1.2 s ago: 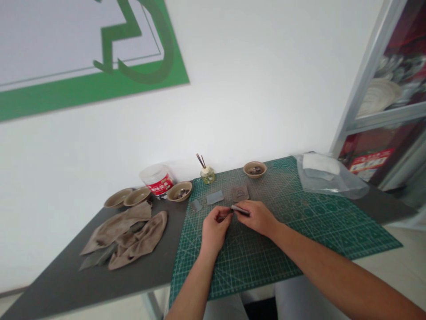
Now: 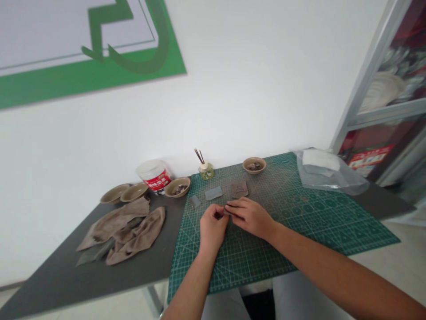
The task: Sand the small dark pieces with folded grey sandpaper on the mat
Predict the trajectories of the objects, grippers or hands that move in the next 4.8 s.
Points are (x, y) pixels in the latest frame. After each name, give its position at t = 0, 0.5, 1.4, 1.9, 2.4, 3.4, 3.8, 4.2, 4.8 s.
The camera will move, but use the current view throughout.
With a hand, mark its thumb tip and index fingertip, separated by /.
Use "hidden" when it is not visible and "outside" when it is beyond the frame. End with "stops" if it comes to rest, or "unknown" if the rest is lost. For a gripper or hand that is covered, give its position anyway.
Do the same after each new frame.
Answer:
small dark piece: (224, 211) (225, 209) (222, 211) (222, 210) (225, 207) (224, 204) (220, 202) (223, 182) (222, 187)
folded grey sandpaper: (233, 211) (235, 206) (232, 210) (232, 209) (236, 205) (238, 198) (242, 190) (235, 181) (230, 188)
left hand: (227, 213)/(227, 214) (229, 211)/(227, 211) (227, 212)/(225, 214) (226, 213)/(224, 214) (229, 210)/(227, 211) (228, 207)/(224, 204) (225, 205)/(224, 198) (225, 186)/(225, 184) (225, 191)/(224, 193)
right hand: (232, 215)/(224, 208) (234, 212)/(226, 205) (232, 214)/(224, 205) (232, 216)/(224, 206) (235, 210)/(228, 203) (236, 204)/(237, 210) (240, 196)/(239, 197) (233, 183)/(230, 185) (229, 190)/(223, 184)

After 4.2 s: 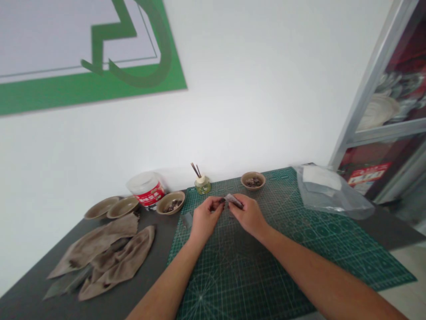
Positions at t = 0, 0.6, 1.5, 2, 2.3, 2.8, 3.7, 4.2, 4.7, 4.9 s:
folded grey sandpaper: (234, 201) (228, 209) (227, 205) (227, 206) (233, 200) (231, 203) (228, 209) stops
left hand: (223, 207)/(223, 203) (222, 211)/(221, 213) (225, 211)/(223, 212) (225, 211)/(223, 212) (224, 209)/(221, 208) (224, 211)/(222, 212) (226, 211)/(222, 212) (225, 212)/(221, 216) stops
right hand: (231, 204)/(228, 206) (227, 212)/(220, 204) (227, 213)/(219, 201) (227, 214)/(218, 202) (235, 207)/(229, 195) (228, 214)/(219, 203) (232, 212)/(224, 200) (230, 213)/(220, 202) stops

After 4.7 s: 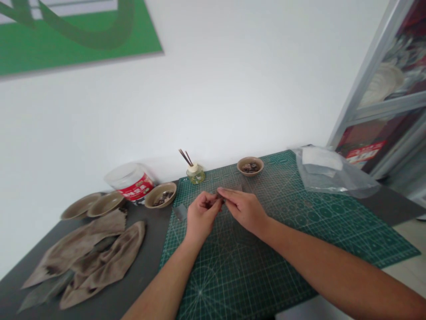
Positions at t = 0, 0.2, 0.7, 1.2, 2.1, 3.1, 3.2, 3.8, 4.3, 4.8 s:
folded grey sandpaper: (224, 197) (224, 198) (226, 199) (230, 196) (234, 191) (234, 189) (232, 190) (230, 197) stops
left hand: (222, 201)/(218, 204) (222, 201)/(218, 206) (223, 202)/(219, 206) (225, 202)/(219, 205) (223, 203)/(221, 195) (223, 202)/(219, 197) (223, 202)/(220, 196) (224, 204)/(223, 200) stops
right hand: (228, 202)/(217, 191) (227, 204)/(215, 193) (229, 201)/(218, 191) (231, 196)/(224, 190) (232, 192)/(236, 192) (232, 193)/(234, 191) (232, 196)/(233, 194) (229, 203)/(224, 198) (230, 203)/(226, 202) (228, 206)/(225, 203)

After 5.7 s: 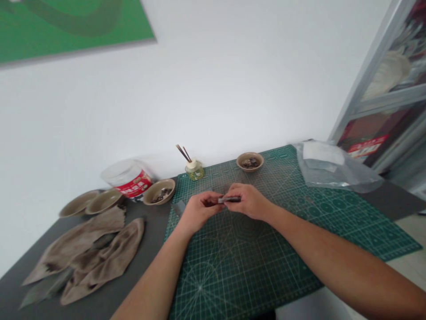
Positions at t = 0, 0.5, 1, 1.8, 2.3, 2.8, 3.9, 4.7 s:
small dark piece: (214, 203) (214, 203) (215, 200) (208, 192) (243, 236) (244, 230) (236, 234) (237, 240)
folded grey sandpaper: (229, 199) (229, 199) (230, 196) (242, 219) (257, 234) (256, 232) (246, 233) (245, 230)
left hand: (224, 207)/(223, 202) (224, 207)/(224, 202) (224, 208)/(224, 202) (214, 196)/(212, 192) (253, 240)/(248, 240) (247, 242)/(254, 234) (242, 239)/(242, 231) (247, 242)/(245, 227)
right hand: (227, 205)/(222, 203) (227, 205)/(222, 203) (228, 205)/(224, 203) (238, 220)/(238, 205) (254, 246)/(248, 232) (263, 226)/(255, 213) (253, 235)/(245, 229) (254, 236)/(252, 236)

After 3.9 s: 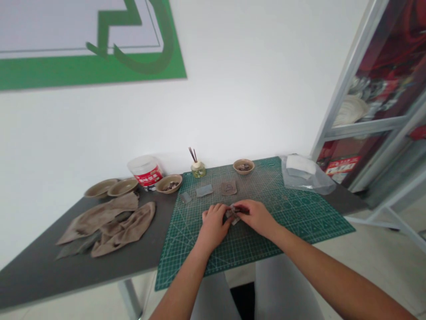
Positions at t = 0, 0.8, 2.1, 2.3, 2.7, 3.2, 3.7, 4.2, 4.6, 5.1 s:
right hand: (239, 215)/(234, 210) (240, 218)/(239, 218) stops

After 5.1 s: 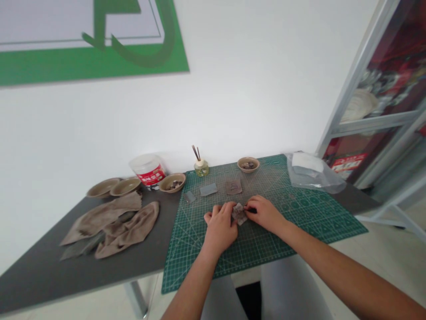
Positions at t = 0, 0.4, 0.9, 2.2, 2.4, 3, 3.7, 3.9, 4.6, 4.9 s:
small dark piece: hidden (231, 214) (217, 210) (221, 214) (220, 215) (223, 217) (224, 216) (222, 214) (223, 211) (224, 211)
folded grey sandpaper: (240, 213) (241, 213) (237, 212) (263, 169) (253, 167) (255, 173) hidden hidden (257, 185) (257, 185)
brownish worn sandpaper square: (233, 187) (233, 187) (233, 187) (233, 187) (233, 187) (233, 187) (232, 188) (231, 186) (242, 201) (244, 202)
left hand: (235, 222)/(239, 208) (236, 216)/(239, 210) (223, 208)/(224, 212) (229, 212)/(226, 213) (228, 212)/(226, 214) (229, 215)/(228, 216) stops
right hand: (245, 217)/(245, 217) (241, 216)/(239, 210) (236, 221)/(238, 208) (265, 173)/(263, 170) (259, 171)/(255, 170) (254, 180)/(253, 176) (228, 195)/(231, 183) (229, 187)/(234, 186) (244, 209)/(243, 207) (245, 206)/(242, 205)

